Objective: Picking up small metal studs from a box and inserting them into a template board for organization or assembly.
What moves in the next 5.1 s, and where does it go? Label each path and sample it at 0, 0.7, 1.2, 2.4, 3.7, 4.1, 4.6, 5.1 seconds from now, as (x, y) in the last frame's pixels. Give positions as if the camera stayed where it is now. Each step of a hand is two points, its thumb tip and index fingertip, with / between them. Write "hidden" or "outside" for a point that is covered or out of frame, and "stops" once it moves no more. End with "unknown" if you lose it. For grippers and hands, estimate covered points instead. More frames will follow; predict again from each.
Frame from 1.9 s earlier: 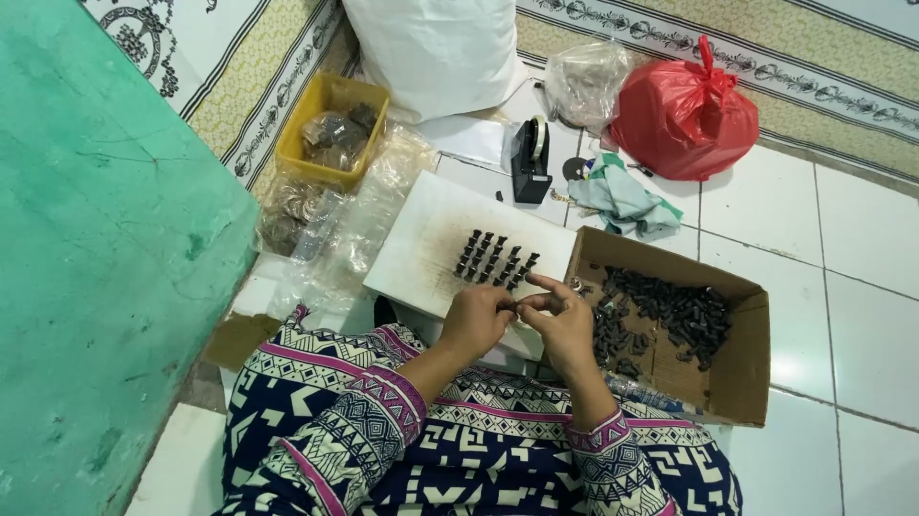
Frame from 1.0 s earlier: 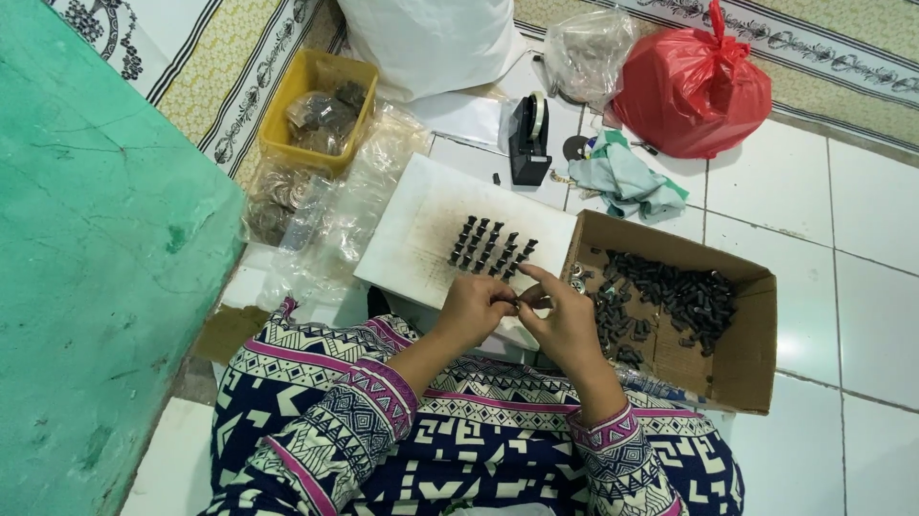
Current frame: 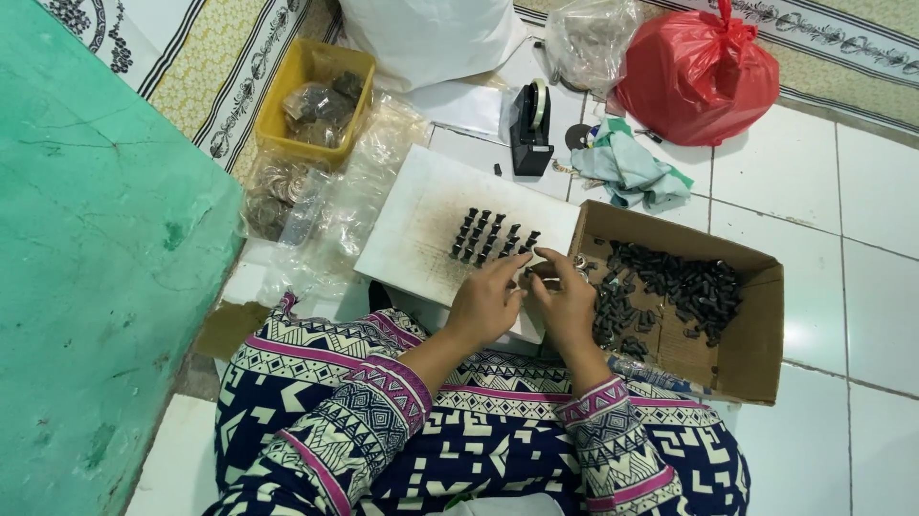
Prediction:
small black metal stud: hidden hidden hidden (625, 295) (512, 300) (511, 308) (511, 310) (531, 270)
left hand: (521, 290)/(528, 255) (520, 286)/(534, 258) (619, 324)/(633, 311) (633, 323)/(651, 290) (507, 313)/(503, 286) (504, 314)/(504, 288) (506, 320)/(509, 290) (526, 277)/(531, 235)
right hand: (535, 279)/(539, 250) (550, 286)/(553, 248) (701, 316)/(706, 295) (648, 316)/(656, 283) (519, 309)/(538, 263) (519, 314)/(523, 268) (522, 322)/(524, 278) (540, 278)/(552, 248)

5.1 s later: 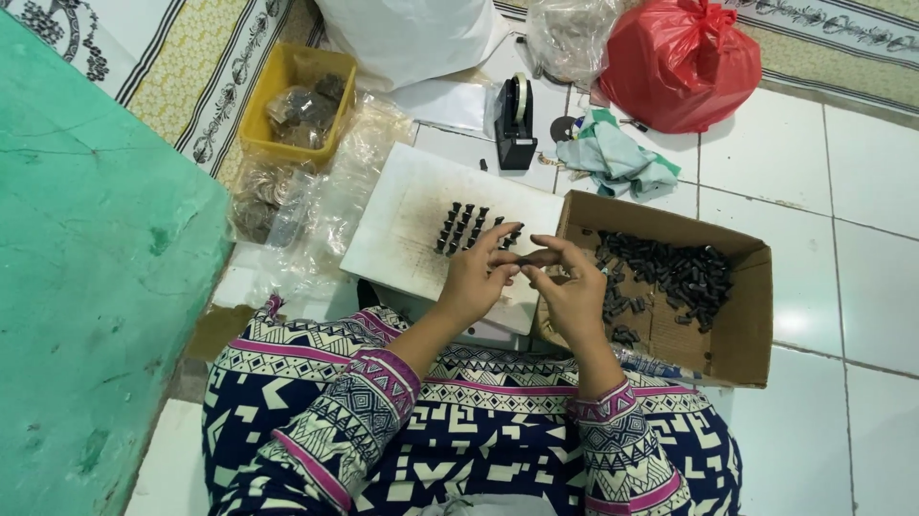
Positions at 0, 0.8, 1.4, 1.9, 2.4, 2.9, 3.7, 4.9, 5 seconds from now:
small black metal stud: hidden hidden hidden hidden hidden (614, 274) (498, 308) (508, 287) (512, 282)
left hand: (511, 266)/(515, 224) (505, 262)/(527, 231) (572, 275)/(592, 245) (640, 306)/(650, 283) (648, 313)/(648, 280) (627, 293)/(632, 269) (498, 326)/(496, 284) (502, 294)/(497, 241) (506, 291)/(502, 234)
right hand: (526, 267)/(536, 236) (527, 262)/(528, 227) (593, 267)/(594, 237) (660, 303)/(659, 292) (660, 302)/(657, 304) (631, 283)/(632, 277) (516, 309)/(524, 288) (511, 296)/(518, 276) (517, 290)/(524, 271)

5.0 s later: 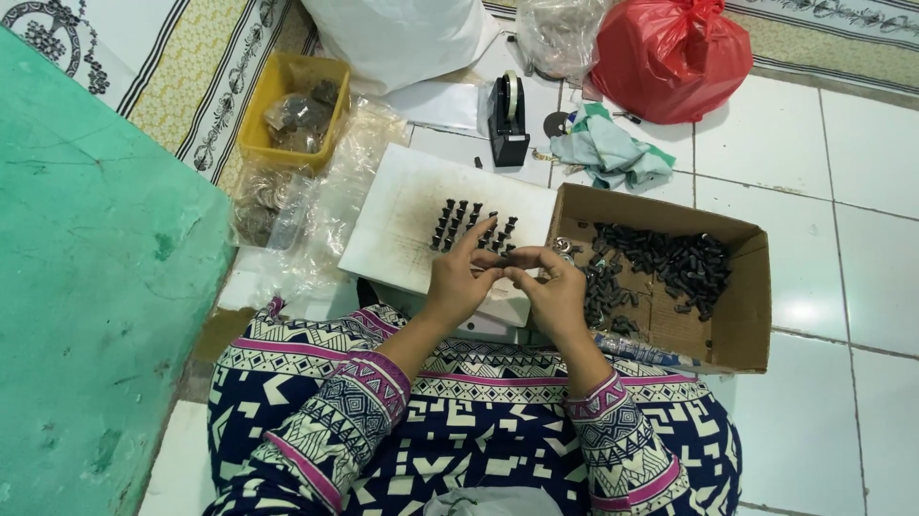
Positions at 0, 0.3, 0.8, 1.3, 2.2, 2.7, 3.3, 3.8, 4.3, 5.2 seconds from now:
small black metal stud: (505, 267) (529, 240) (518, 238) stops
small black metal stud: hidden hidden hidden hidden hidden hidden (591, 267) (515, 291) (507, 293) (511, 318)
left hand: (498, 272)/(492, 217) (509, 248)/(508, 199) (494, 233)/(513, 195) (506, 240)/(524, 207) (633, 301)/(640, 279) (634, 298)/(631, 262) (598, 290)/(607, 255) (506, 312)/(507, 268) (505, 303)/(500, 256) (508, 330)/(514, 276)
right hand: (509, 272)/(515, 254) (537, 238)/(544, 217) (525, 241)/(523, 215) (549, 240)/(544, 211) (645, 288)/(647, 282) (645, 287)/(643, 291) (592, 282)/(597, 272) (518, 294)/(525, 274) (513, 295)/(515, 282) (513, 329)/(514, 307)

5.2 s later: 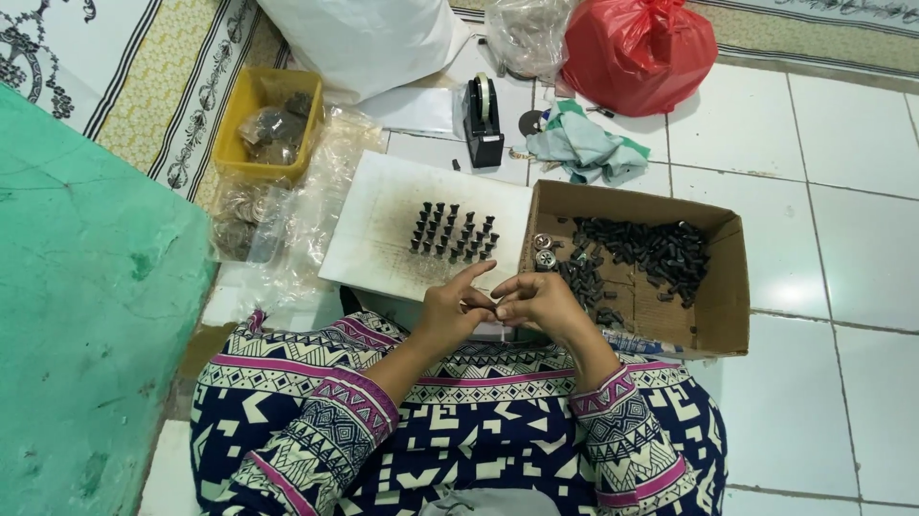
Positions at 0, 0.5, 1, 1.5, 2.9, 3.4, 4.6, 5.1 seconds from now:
small black metal stud: (495, 305) (493, 273) (506, 222) (502, 222) (490, 224) stops
left hand: (492, 316)/(494, 262) (489, 278)/(482, 227) (487, 226)/(494, 181) (483, 217)/(497, 176) (600, 271)/(601, 249) (597, 279)/(611, 257) (469, 302)/(467, 292) (469, 302)/(468, 293)
right hand: (497, 315)/(498, 294) (496, 278)/(501, 261) (509, 220)/(512, 202) (511, 224)/(502, 203) (619, 276)/(615, 275) (602, 264)/(610, 268) (489, 292)/(492, 284) (485, 298)/(484, 292)

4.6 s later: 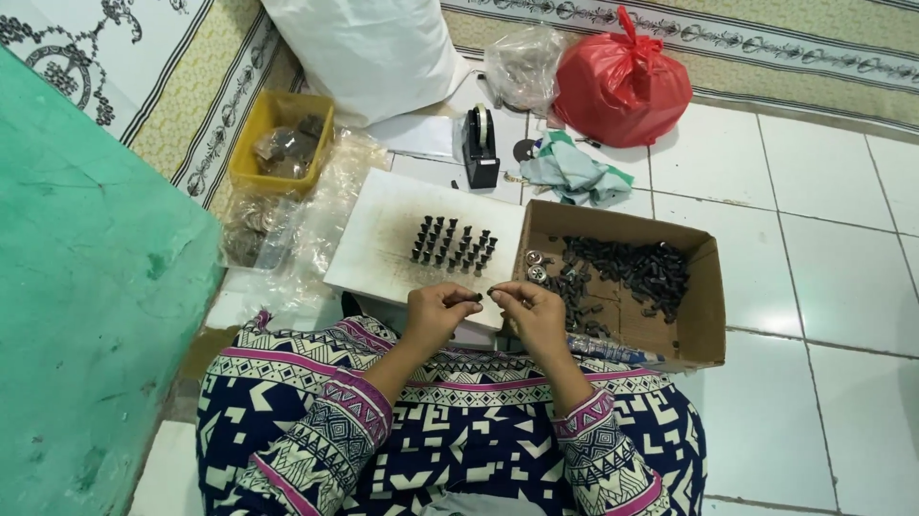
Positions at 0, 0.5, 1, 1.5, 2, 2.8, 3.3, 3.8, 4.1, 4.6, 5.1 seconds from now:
small black metal stud: (478, 297) (478, 301) (486, 310) (485, 303) (485, 294) (489, 308) (487, 310) (494, 257) (504, 228) (503, 228) (495, 229)
left hand: (475, 307)/(473, 298) (475, 307)/(474, 298) (479, 317)/(481, 307) (477, 308)/(479, 297) (477, 304)/(476, 293) (482, 313)/(482, 302) (480, 317)/(483, 306) (486, 274)/(492, 254) (490, 241)/(504, 206) (489, 231)/(505, 197) (473, 241)/(481, 212)
right hand: (494, 296)/(496, 290) (490, 302)/(489, 297) (491, 319)/(493, 304) (488, 311)/(493, 297) (494, 298)/(493, 288) (495, 311)/(496, 303) (491, 311)/(493, 309) (503, 264)/(503, 252) (506, 233)/(509, 223) (509, 229)/(506, 219) (514, 232)/(514, 219)

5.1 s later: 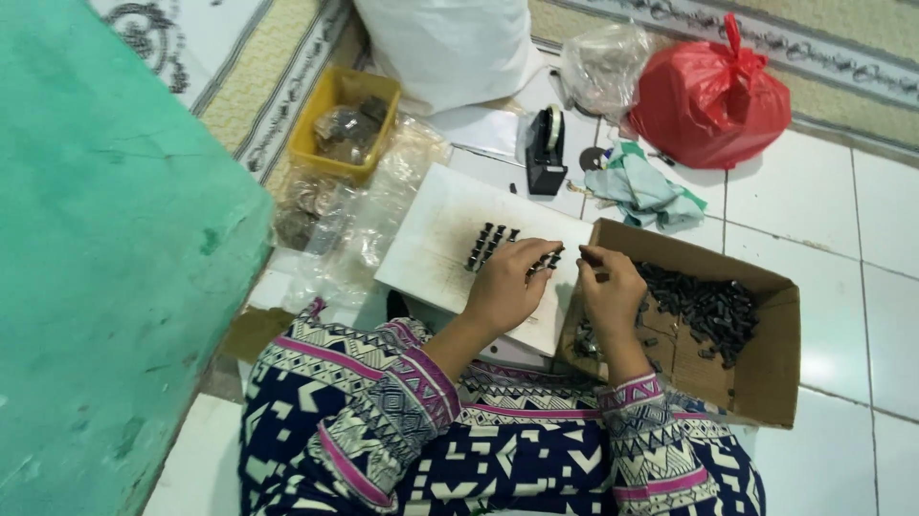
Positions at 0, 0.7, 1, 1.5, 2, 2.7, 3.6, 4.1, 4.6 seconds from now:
small clear plastic bag: hidden (354, 258) (357, 222) (365, 228) (338, 233) (534, 365) (499, 348) (499, 359) (487, 335)
left hand: (545, 272)/(560, 243) (351, 248)/(346, 234) (358, 248)/(353, 238) (363, 238)/(343, 230) (371, 217)/(368, 234) (528, 352)/(528, 348) (480, 339)/(469, 334) (499, 377)/(504, 347) (459, 321)/(462, 310)
right hand: (581, 262)/(584, 249) (382, 276)/(371, 264) (373, 262)/(381, 228) (377, 253)/(381, 260) (366, 250)/(364, 242) (586, 329)/(577, 326) (518, 334)/(526, 335) (506, 353)/(511, 308) (494, 338)/(507, 294)

